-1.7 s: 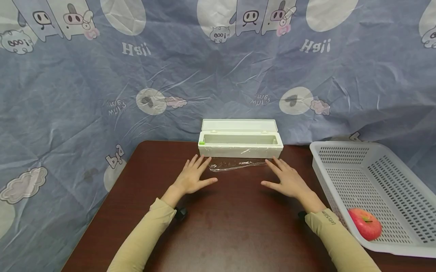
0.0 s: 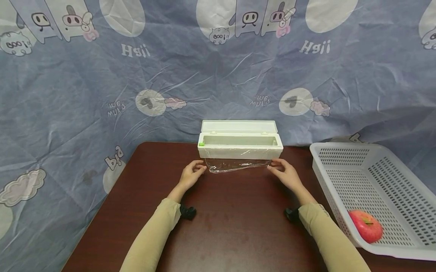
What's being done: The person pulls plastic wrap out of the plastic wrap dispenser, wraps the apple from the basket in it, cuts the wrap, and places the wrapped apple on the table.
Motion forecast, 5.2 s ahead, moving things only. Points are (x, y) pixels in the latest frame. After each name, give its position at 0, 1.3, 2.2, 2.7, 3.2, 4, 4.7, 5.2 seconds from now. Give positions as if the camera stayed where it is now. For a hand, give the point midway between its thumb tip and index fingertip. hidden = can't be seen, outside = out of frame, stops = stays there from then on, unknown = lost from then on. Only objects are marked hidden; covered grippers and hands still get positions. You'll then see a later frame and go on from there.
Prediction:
clear plastic wrap sheet: (238, 163) (238, 163) (240, 162) (240, 161) (239, 160) (240, 156) stops
left hand: (209, 164) (210, 159) (213, 160) (211, 161) (210, 158) (210, 153) (208, 152) (207, 151)
right hand: (276, 163) (279, 159) (277, 156) (277, 157) (278, 155) (281, 152) (283, 150) (284, 150)

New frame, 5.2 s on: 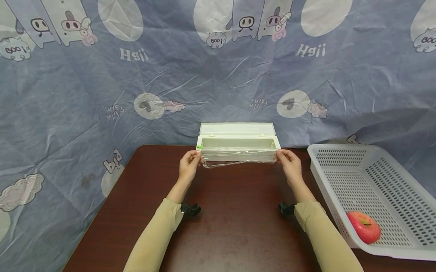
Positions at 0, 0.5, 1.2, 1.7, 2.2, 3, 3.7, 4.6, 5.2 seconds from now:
clear plastic wrap sheet: (239, 156) (239, 155) (239, 156) (239, 156) (239, 154) (239, 155) (240, 159) (239, 176) (239, 184)
left hand: (205, 154) (204, 152) (203, 155) (202, 155) (199, 152) (195, 151) (193, 154) (191, 181) (192, 195)
right hand: (282, 152) (284, 151) (286, 154) (286, 153) (289, 151) (295, 152) (299, 158) (297, 187) (294, 202)

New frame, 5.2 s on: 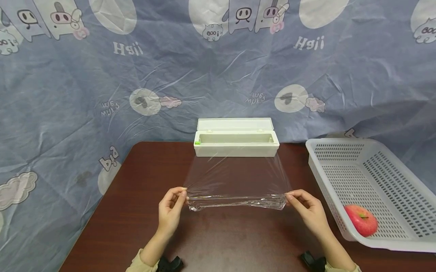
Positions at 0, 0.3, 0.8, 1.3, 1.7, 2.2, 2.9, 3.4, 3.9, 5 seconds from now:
left hand: (190, 192) (191, 195) (193, 200) (195, 201) stops
right hand: (292, 197) (292, 202) (291, 204) (289, 204) (288, 205) (286, 204) (285, 202) (286, 200) (286, 199) (296, 194)

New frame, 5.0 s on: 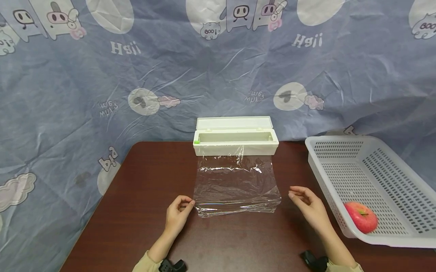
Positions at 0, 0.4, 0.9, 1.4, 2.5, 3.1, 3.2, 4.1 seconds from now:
right hand: (296, 192) (312, 189) (350, 187) (379, 184) (366, 195) (357, 199) (358, 199) (355, 205)

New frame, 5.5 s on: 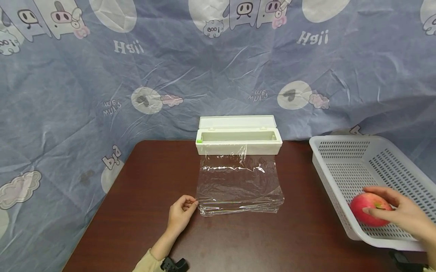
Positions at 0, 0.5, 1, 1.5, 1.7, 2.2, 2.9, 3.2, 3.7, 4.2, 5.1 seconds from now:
clear plastic wrap sheet: (240, 181) (239, 180) (239, 181) (239, 181) (239, 181) (239, 180) (237, 180) (236, 180) (233, 178) (231, 175) (231, 173)
red apple: (371, 209) (374, 202) (370, 206) (354, 201) (341, 199) (314, 189) (280, 181) (267, 182) (253, 183) (246, 187) (242, 190)
right hand: (369, 199) (372, 191) (371, 195) (355, 192) (342, 190) (313, 182) (279, 174) (266, 174) (253, 177) (246, 182) (241, 184)

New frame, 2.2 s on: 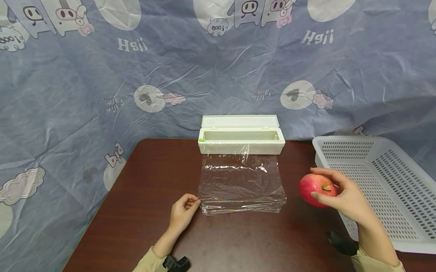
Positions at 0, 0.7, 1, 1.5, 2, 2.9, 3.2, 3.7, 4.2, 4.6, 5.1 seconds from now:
clear plastic wrap sheet: (241, 180) (240, 179) (239, 180) (236, 177) (233, 174) stops
red apple: (317, 190) (283, 181) (270, 181) (256, 183) (249, 187) (244, 190) stops
right hand: (317, 182) (282, 174) (269, 174) (255, 177) (249, 181) (244, 184) (242, 184) (241, 184) (248, 186) (255, 192) (262, 204)

